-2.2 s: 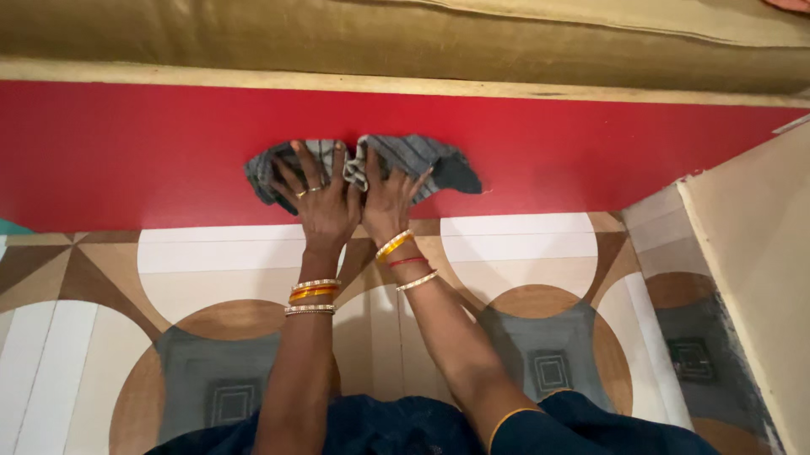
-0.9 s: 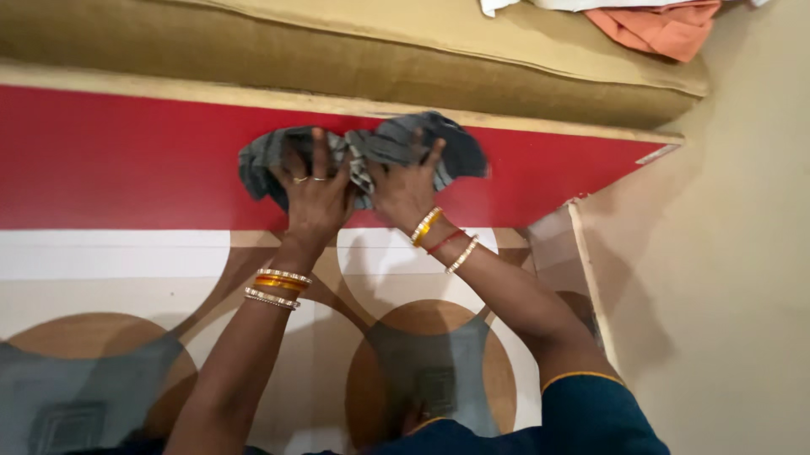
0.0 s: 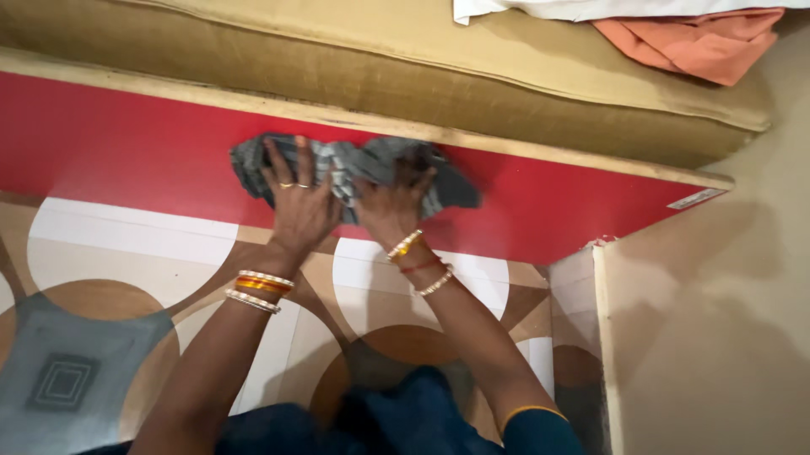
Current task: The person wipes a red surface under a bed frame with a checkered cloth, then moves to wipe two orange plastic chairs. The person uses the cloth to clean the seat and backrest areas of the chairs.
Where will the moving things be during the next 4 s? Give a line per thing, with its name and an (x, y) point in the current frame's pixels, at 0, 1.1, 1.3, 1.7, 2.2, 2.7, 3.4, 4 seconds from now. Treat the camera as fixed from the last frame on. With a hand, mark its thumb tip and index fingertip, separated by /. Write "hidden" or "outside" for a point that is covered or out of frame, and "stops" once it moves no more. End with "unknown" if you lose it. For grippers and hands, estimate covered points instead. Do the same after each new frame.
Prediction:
grey checkered cloth: (351, 171) (396, 196) (400, 192) (413, 180) (437, 209) (427, 172) (475, 202) (403, 199)
left hand: (338, 195)/(333, 162) (375, 208)/(383, 190) (378, 209)/(390, 184) (388, 193)/(403, 159) (424, 209)/(413, 180) (407, 178)/(375, 167) (462, 214)/(458, 183) (393, 222)/(368, 180)
right hand: (358, 199)/(358, 172) (398, 226)/(400, 189) (399, 216)/(407, 183) (417, 201)/(419, 166) (446, 235)/(444, 206) (413, 186)/(450, 152) (468, 213)/(522, 187) (400, 223)/(415, 184)

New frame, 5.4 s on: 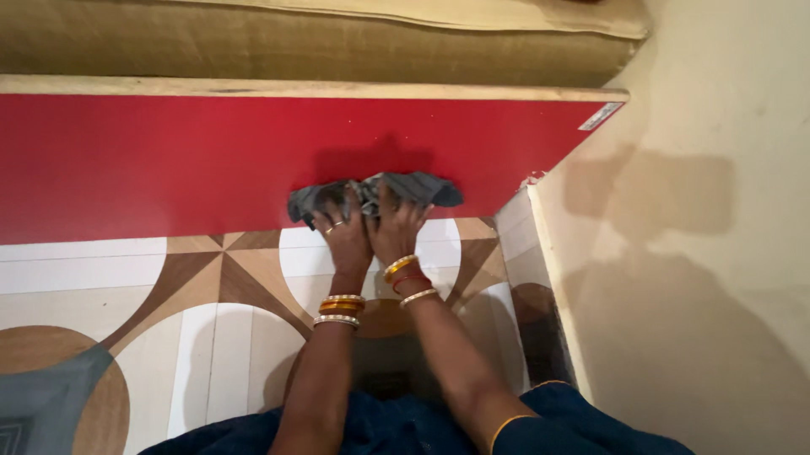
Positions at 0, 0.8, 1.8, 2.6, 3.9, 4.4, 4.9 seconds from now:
grey checkered cloth: (371, 195) (294, 175) (378, 156) (475, 155) (496, 136) (470, 192) (470, 165)
left hand: (371, 216)/(348, 187) (292, 187)/(246, 169) (377, 169)/(343, 142) (458, 193)/(463, 161) (472, 147)/(469, 118) (452, 210)/(463, 190) (453, 175)/(456, 153)
right hand: (363, 212)/(385, 177) (295, 196)/(292, 156) (376, 164)/(386, 131) (462, 167)/(497, 136) (480, 130)/(562, 110) (456, 191)/(507, 186) (463, 167)/(519, 158)

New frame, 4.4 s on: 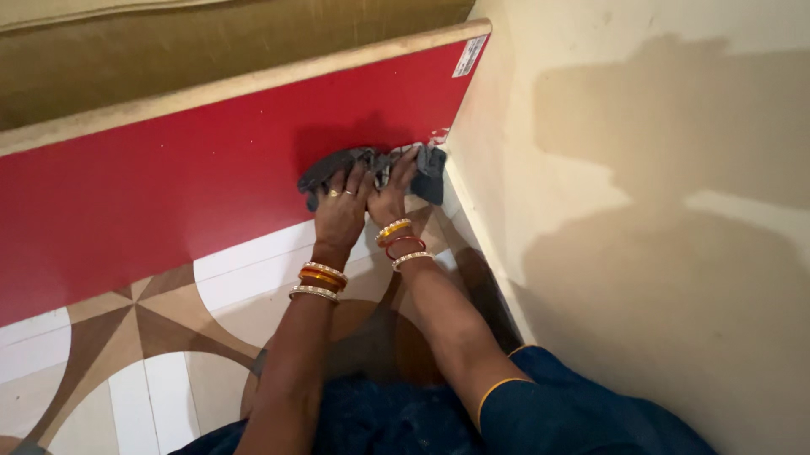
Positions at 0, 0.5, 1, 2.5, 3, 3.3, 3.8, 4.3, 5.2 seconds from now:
grey checkered cloth: (378, 169) (361, 144) (372, 177) (339, 104) (384, 142) (325, 168) (359, 112) (353, 171) (375, 141)
left hand: (363, 195)/(368, 171) (345, 160)/(340, 136) (361, 208)/(369, 180) (328, 128)/(309, 93) (371, 175)/(373, 144) (307, 189)/(306, 163) (344, 130)/(337, 94) (335, 200)/(342, 178) (366, 163)/(361, 130)
right hand: (365, 172)/(418, 151) (356, 148)/(411, 122) (366, 187)/(407, 174) (325, 123)/(365, 57) (370, 150)/(431, 118) (310, 183)/(359, 131) (342, 117)/(400, 64) (336, 180)/(389, 148) (365, 152)/(424, 107)

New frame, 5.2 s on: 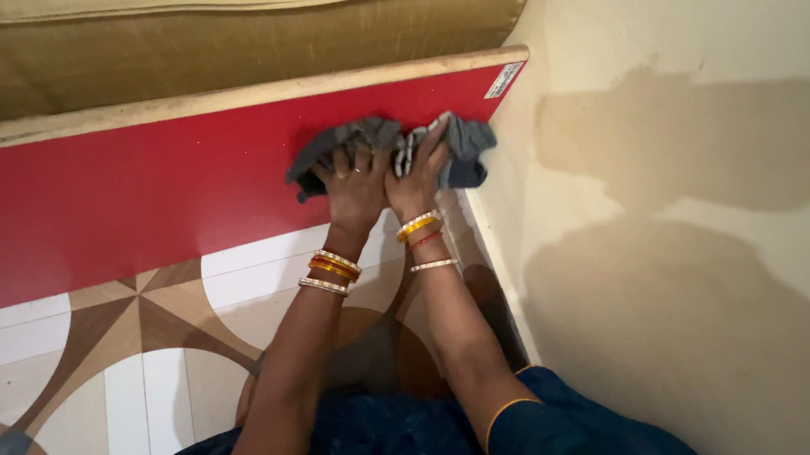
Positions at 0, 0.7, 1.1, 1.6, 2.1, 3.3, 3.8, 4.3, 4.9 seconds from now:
grey checkered cloth: (397, 150) (313, 168) (389, 160) (347, 199) (343, 138) (303, 142) (343, 190) (232, 174) (339, 182)
left hand: (386, 171)/(384, 138) (303, 181)/(289, 151) (376, 174)/(373, 154) (330, 221)/(337, 201) (325, 150)/(308, 118) (299, 151)/(264, 121) (336, 210)/(340, 189) (233, 190)/(199, 166) (328, 203)/(335, 177)
right hand: (387, 161)/(450, 122) (304, 187)/(340, 140) (377, 165)/(438, 131) (336, 198)/(389, 181) (323, 147)/(374, 96) (305, 155)/(320, 113) (337, 204)/(372, 169) (239, 200)/(224, 170) (335, 199)/(359, 162)

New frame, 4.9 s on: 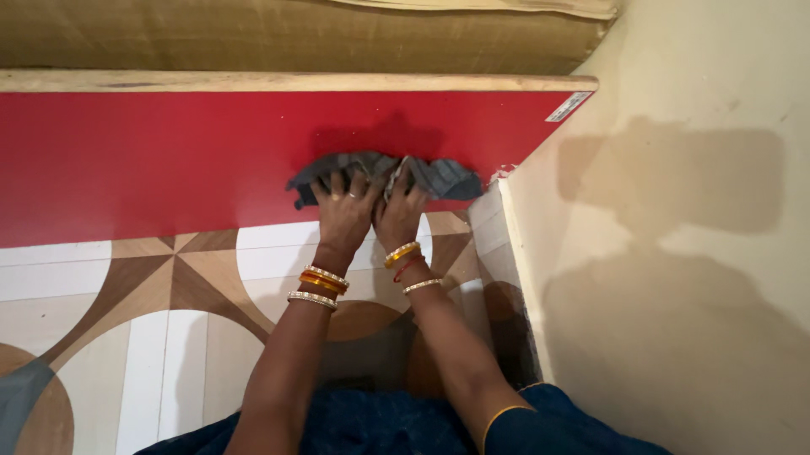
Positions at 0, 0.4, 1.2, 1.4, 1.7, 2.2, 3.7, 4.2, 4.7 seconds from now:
grey checkered cloth: (386, 177) (310, 200) (381, 174) (355, 194) (280, 192) (308, 140) (227, 197) (334, 242) (292, 333)
left hand: (371, 196)/(383, 172) (300, 223)/(296, 201) (370, 198)/(374, 173) (337, 216)/(348, 192) (277, 213)/(260, 184) (306, 159)/(283, 124) (279, 302)/(208, 220) (321, 224)/(324, 205) (198, 281)/(250, 300)
right hand: (379, 193)/(409, 162) (322, 223)/(308, 192) (374, 193)/(398, 161) (355, 218)/(365, 185) (285, 219)/(277, 184) (311, 155)/(323, 116) (302, 307)/(230, 209) (359, 228)/(355, 208) (294, 277)/(293, 268)

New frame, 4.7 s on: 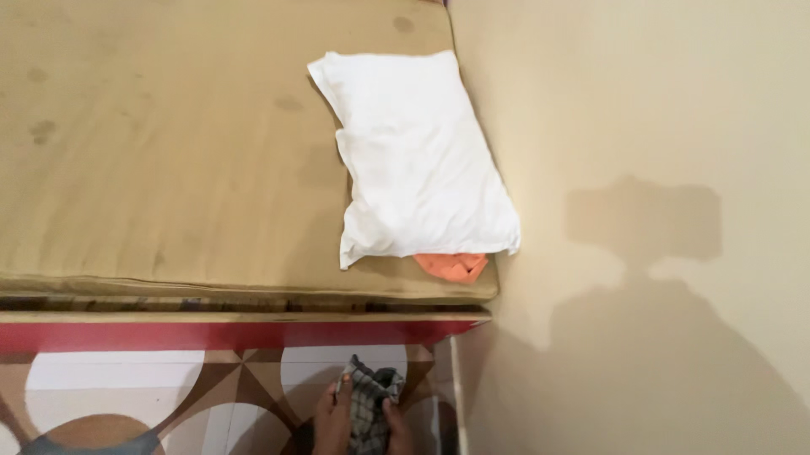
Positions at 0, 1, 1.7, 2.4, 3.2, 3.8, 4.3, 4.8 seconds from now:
grey checkered cloth: (370, 402) (297, 425) outside outside outside hidden hidden hidden
left hand: (344, 376)/(353, 385) (232, 444)/(201, 392) outside outside outside unknown
right hand: (378, 384)/(372, 378) (334, 359)/(299, 335) outside outside outside unknown

